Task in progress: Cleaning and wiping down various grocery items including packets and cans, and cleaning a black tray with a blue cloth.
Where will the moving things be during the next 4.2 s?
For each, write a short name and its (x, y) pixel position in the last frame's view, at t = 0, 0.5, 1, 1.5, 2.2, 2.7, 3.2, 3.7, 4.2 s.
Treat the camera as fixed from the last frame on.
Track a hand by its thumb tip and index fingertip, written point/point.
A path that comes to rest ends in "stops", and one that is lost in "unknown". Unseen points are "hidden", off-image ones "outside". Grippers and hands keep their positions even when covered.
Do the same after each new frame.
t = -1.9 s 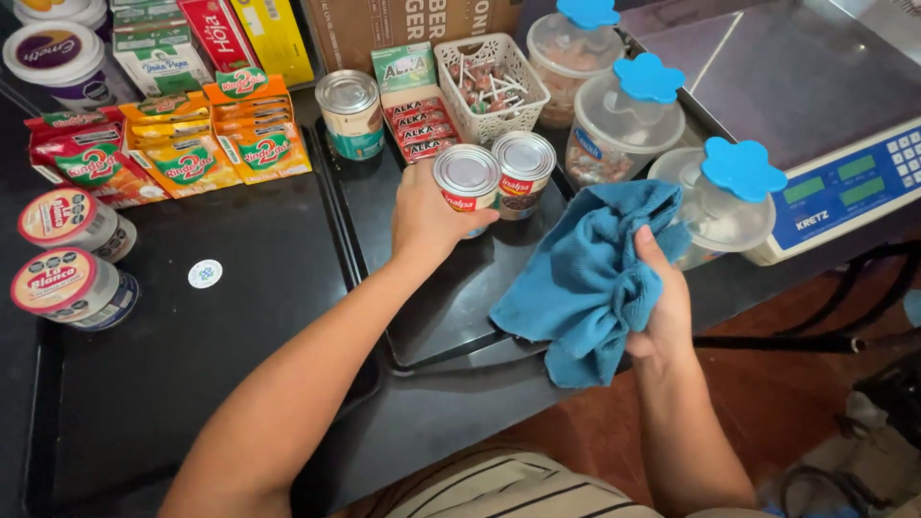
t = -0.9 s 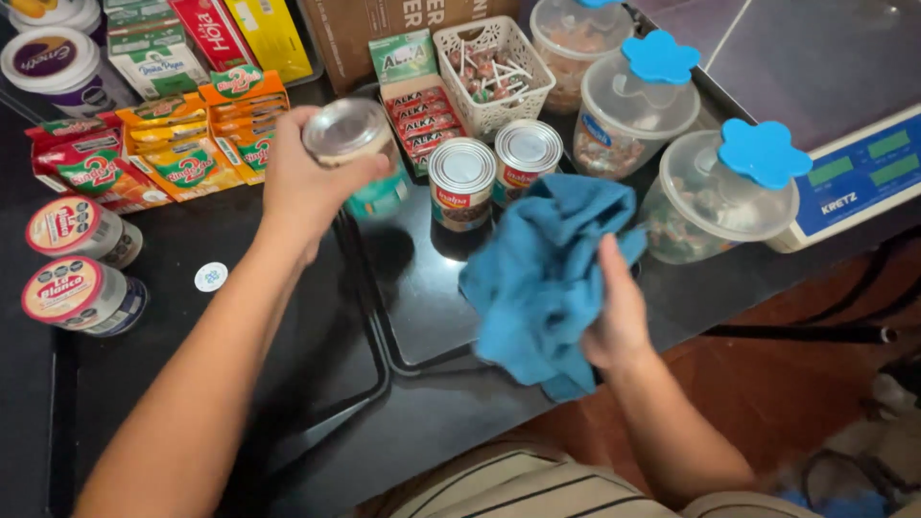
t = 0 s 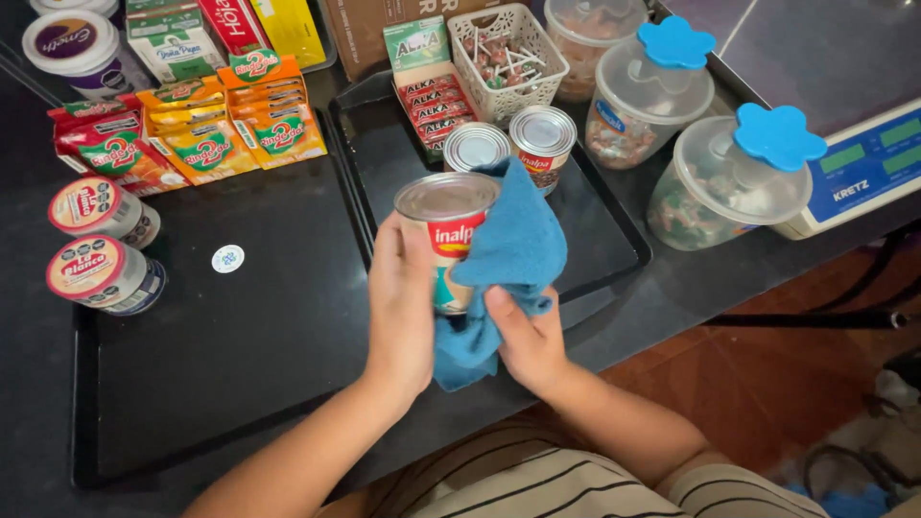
Inalpa food can: (446, 242) (496, 251) (474, 272) (478, 336) (433, 249) (471, 246) (265, 169) (282, 171) (283, 165)
blue cloth: (504, 266) (498, 368) (523, 269) (560, 272) (501, 278) (492, 327) (553, 312) (562, 270) (563, 268)
left hand: (412, 227)/(420, 197) (530, 329)/(477, 197) (483, 316)/(478, 209) (469, 293)/(506, 305) (429, 225)/(423, 202) (479, 291)/(435, 171) (286, 201)/(237, 127) (284, 186)/(253, 106) (496, 185)/(439, 98)
right hand: (493, 289)/(483, 274) (519, 239)/(464, 239) (540, 279)/(533, 303) (557, 311)/(559, 313) (508, 316)/(499, 286) (512, 263)/(489, 243) (538, 250)/(560, 279) (544, 258)/(553, 251) (545, 255)/(555, 249)

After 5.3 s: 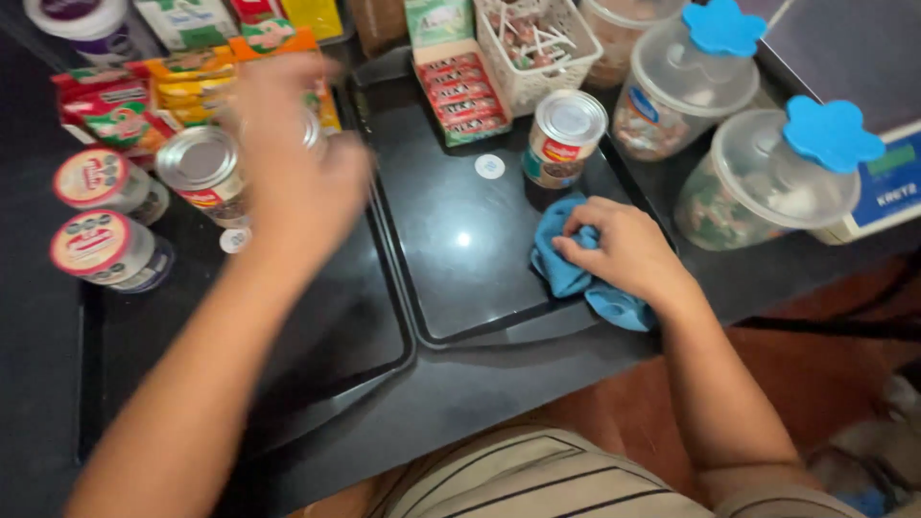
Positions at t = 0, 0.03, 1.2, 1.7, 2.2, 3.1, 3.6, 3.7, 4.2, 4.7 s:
Inalpa food can: (563, 138) (563, 138) (268, 219) (282, 236) stops
blue cloth: (578, 263) (580, 262) (573, 266) (582, 227) stops
Alka candy display box: (456, 76) (456, 76) (456, 76) (456, 76) (448, 88) (219, 147) (233, 141) stops
white basket of lollipops: (535, 43) (535, 43) (535, 43) (535, 43) (535, 43) (535, 43) (529, 39) (528, 39) (438, 87) (163, 346)
left hand: (336, 150)/(329, 74) (396, 152)/(390, 76) (300, 239)/(209, 160) (295, 293)/(200, 206) (283, 327)/(205, 252) (296, 343)/(234, 258) (287, 343)/(230, 256) (287, 346)/(230, 255) (174, 309)/(100, 259) (124, 447)/(25, 405)
right hand: (560, 242)/(572, 239) (560, 243)/(572, 239) (561, 237)/(565, 231) (500, 159)/(506, 131) (501, 160)/(499, 154) (293, 237)/(275, 207) (505, 109)/(535, 64) (494, 108)/(523, 69) (472, 147)/(524, 109) (267, 381)/(261, 366)

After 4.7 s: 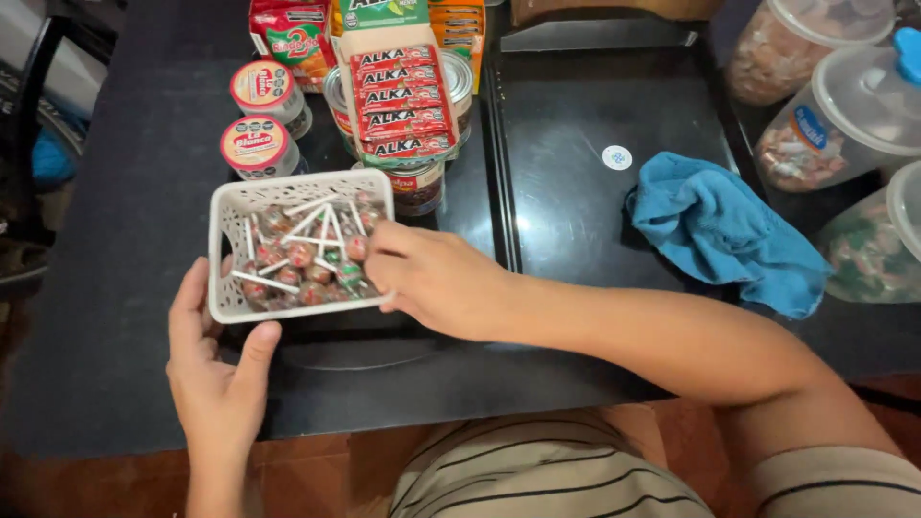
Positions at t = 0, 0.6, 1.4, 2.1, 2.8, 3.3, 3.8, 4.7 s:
blue cloth: (722, 230) (712, 224) (599, 98) (612, 257) outside (633, 296) (826, 340) (682, 158)
left hand: (269, 321)/(198, 264) (527, 259)/(530, 213) (518, 265)/(496, 193) (527, 263)/(507, 188) (532, 262)/(516, 191) (512, 245)/(519, 207) (519, 246)/(516, 205) (514, 251)/(509, 198)
right hand: (384, 300)/(389, 284) (682, 268)/(687, 198) (563, 70)/(569, 42) (580, 276)/(546, 287) outside/(892, 304) (580, 294)/(549, 302) (777, 317)/(746, 293) (654, 119)/(669, 84)

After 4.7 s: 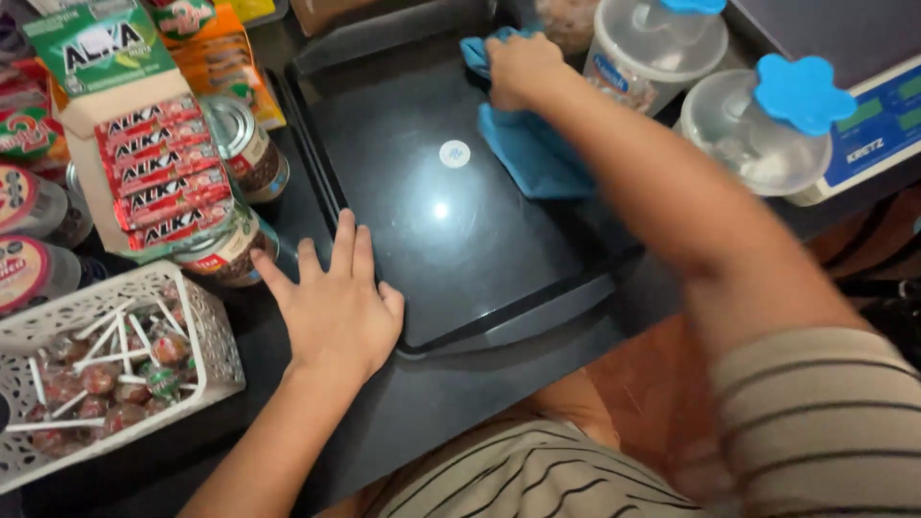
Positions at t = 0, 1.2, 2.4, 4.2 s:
blue cloth: (525, 129) (568, 332) (370, 247) hidden
black tray: (458, 177) (458, 177) (400, 175) (420, 157)
left hand: (381, 283)/(359, 228) (384, 277)/(359, 221) (337, 347)/(240, 211) (337, 363)/(247, 264)
right hand: (493, 93)/(495, 53) (589, 285)/(560, 251) (375, 322)/(316, 264) unknown

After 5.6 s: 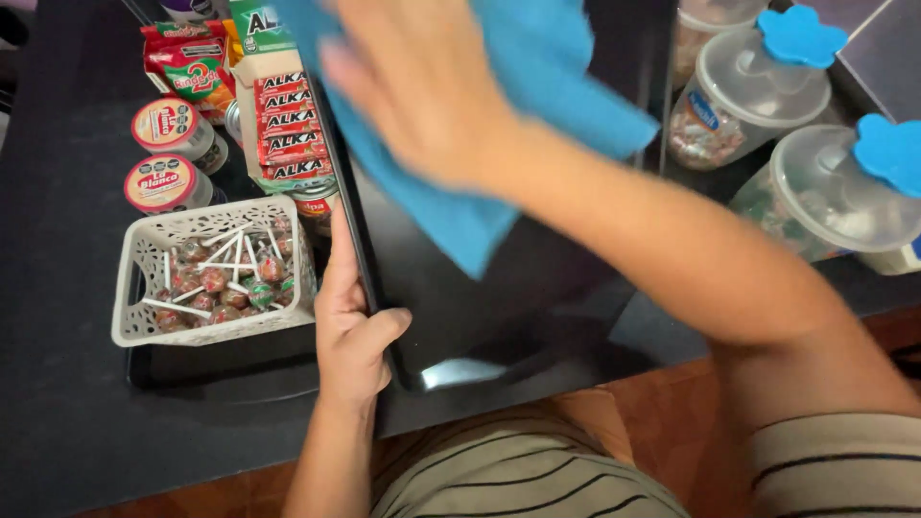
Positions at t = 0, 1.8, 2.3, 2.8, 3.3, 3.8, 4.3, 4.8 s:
blue cloth: hidden hidden (673, 315) (522, 359) (755, 468) (827, 216) (539, 249) (564, 98)
black tray: (497, 165) (450, 163) (458, 160) (451, 127) (708, 165) (552, 136) (468, 120) (491, 161)
left hand: (407, 314)/(344, 204) (389, 316)/(316, 223) (395, 310)/(316, 215) (423, 312)/(323, 201) (452, 192)/(440, 167) (378, 211)/(383, 260) (298, 211)/(326, 177) (347, 197)/(381, 194)

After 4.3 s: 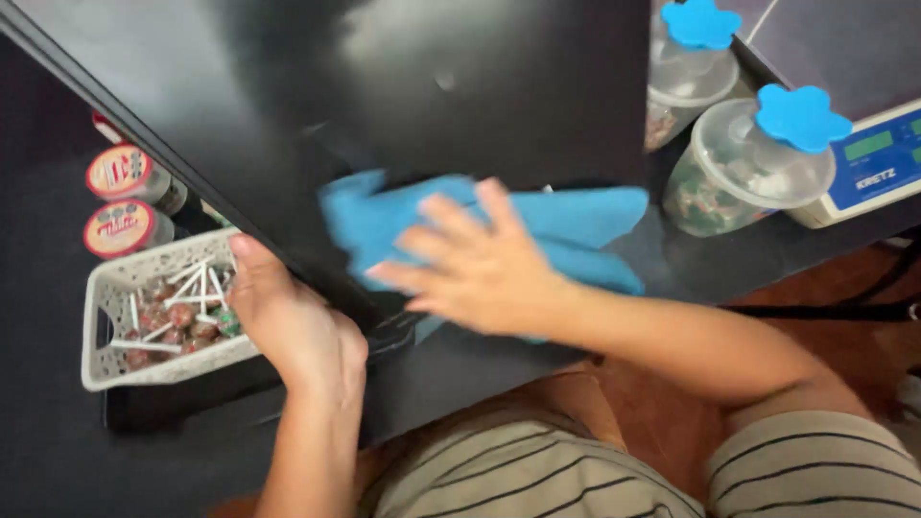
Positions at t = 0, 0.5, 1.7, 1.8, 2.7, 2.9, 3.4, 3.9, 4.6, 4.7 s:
blue cloth: (482, 242) (479, 100) (778, 311) (625, 321) (615, 300) (612, 295) (616, 287) (636, 280) (411, 361) (411, 362)
black tray: (403, 129) (432, 165) (623, 155) (471, 142) (502, 183) (496, 178) stops
left hand: (240, 233)/(268, 199) (292, 216)/(326, 208) (441, 222)/(432, 147) (391, 232)/(393, 150) (457, 325)/(417, 265) (454, 310)/(414, 255) (446, 324)/(416, 252) (453, 312)/(415, 250) (400, 348)/(385, 302) (405, 357)/(378, 310)
right hand: (416, 295)/(381, 257) (321, 132)/(290, 52) (614, 287)/(597, 220) (612, 390)/(587, 326) (586, 318)/(598, 291) (581, 303)/(598, 281) (578, 293)/(595, 271) (613, 262)/(613, 248) (404, 302)/(384, 283) (378, 284)/(361, 268)

